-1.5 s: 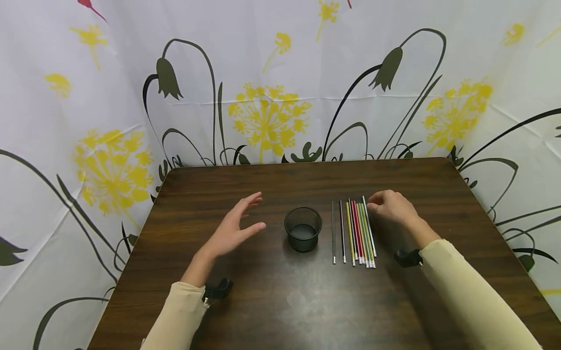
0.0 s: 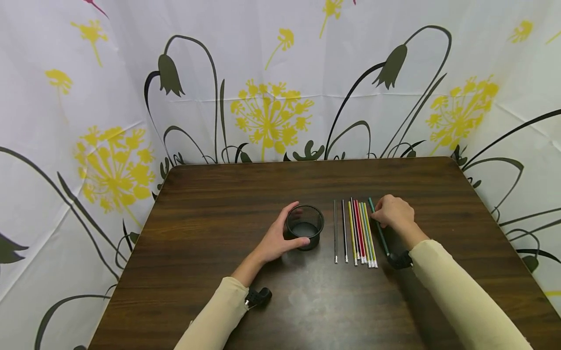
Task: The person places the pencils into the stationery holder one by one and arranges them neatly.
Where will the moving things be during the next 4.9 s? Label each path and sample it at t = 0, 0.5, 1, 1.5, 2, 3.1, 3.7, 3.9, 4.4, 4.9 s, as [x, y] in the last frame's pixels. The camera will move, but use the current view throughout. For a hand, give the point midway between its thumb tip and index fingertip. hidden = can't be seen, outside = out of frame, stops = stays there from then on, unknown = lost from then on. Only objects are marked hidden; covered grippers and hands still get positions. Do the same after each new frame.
teal pencil: [379, 227] [380, 214] [351, 185] [322, 197] [311, 210] [306, 210] stops
right hand: [363, 213] [366, 199] [342, 173] [312, 188] [297, 209] [293, 205] [293, 202] [293, 201] [295, 198] [341, 199]

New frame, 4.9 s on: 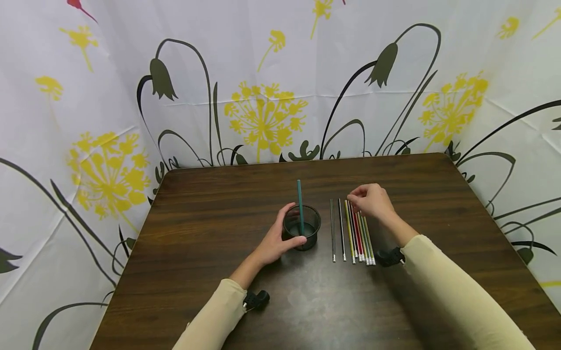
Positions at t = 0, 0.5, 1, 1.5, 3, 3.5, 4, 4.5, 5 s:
yellow pencil: [368, 232] [368, 232] [369, 233] [374, 235] [330, 183] [313, 206] [309, 213] [307, 211] [306, 210]
right hand: [337, 198] [353, 216] [354, 219] [357, 220] [319, 174] [302, 199] [298, 212] [296, 209] [294, 204]

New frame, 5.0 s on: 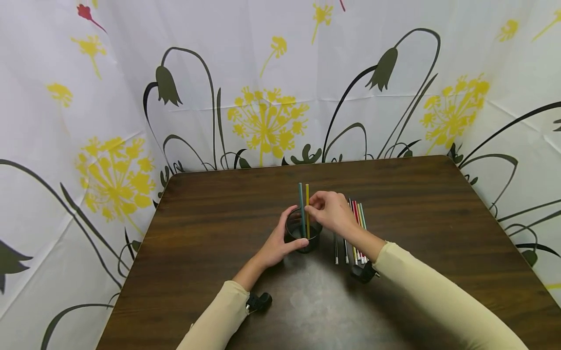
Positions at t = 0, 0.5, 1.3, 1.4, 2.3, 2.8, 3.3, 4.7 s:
teal pencil: [366, 233] [366, 233] [366, 233] [366, 233] [366, 233] [370, 234] [377, 237] [340, 200]
right hand: [296, 206] [293, 203] [307, 196] [316, 196] [352, 219] [354, 220] [358, 222] [330, 185]

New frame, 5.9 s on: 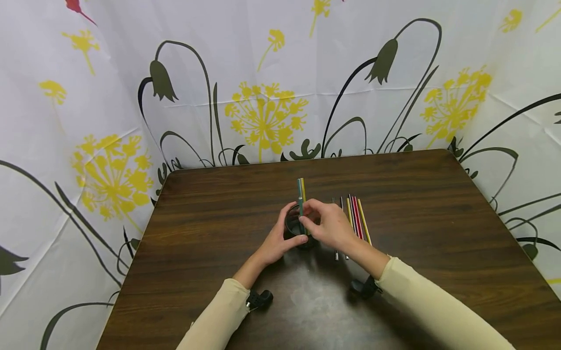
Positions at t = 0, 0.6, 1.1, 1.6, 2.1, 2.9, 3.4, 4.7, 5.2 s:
teal pencil: [302, 219] [299, 215] [298, 210] stops
yellow pencil: [366, 229] [366, 229] [366, 229] [366, 229] [366, 229] [366, 229] [366, 229] [373, 233] [374, 218]
right hand: [290, 215] [287, 211] [287, 204] [287, 203] [287, 203] [287, 202] [304, 192] [356, 217] [360, 202]

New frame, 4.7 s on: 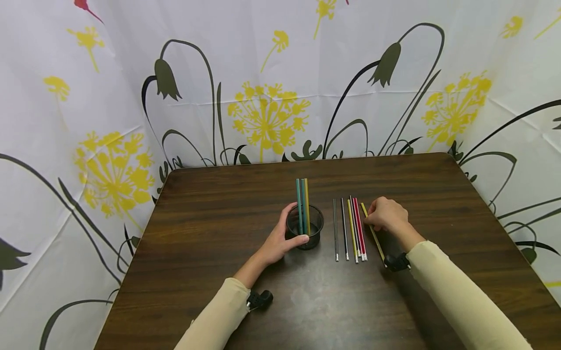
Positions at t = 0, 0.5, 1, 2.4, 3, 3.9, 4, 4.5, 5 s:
yellow pencil: [374, 234] [376, 219] [341, 184] [315, 209] [313, 206] stops
right hand: [356, 218] [361, 203] [334, 170] [304, 205] [301, 200] [300, 198] [300, 198] [324, 192] [347, 210]

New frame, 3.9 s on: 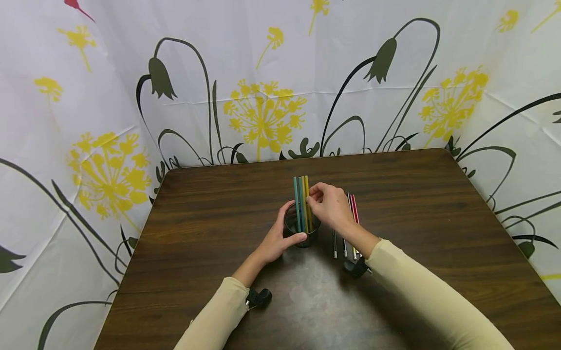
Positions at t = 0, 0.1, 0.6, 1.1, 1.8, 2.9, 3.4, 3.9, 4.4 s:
red pencil: [359, 225] [359, 225] [359, 225] [359, 225] [367, 229] [352, 190] [311, 191] [297, 209] [298, 210]
right hand: [297, 196] [297, 196] [321, 190] [345, 207] [349, 213] [340, 175] [302, 181] [286, 202] [286, 205]

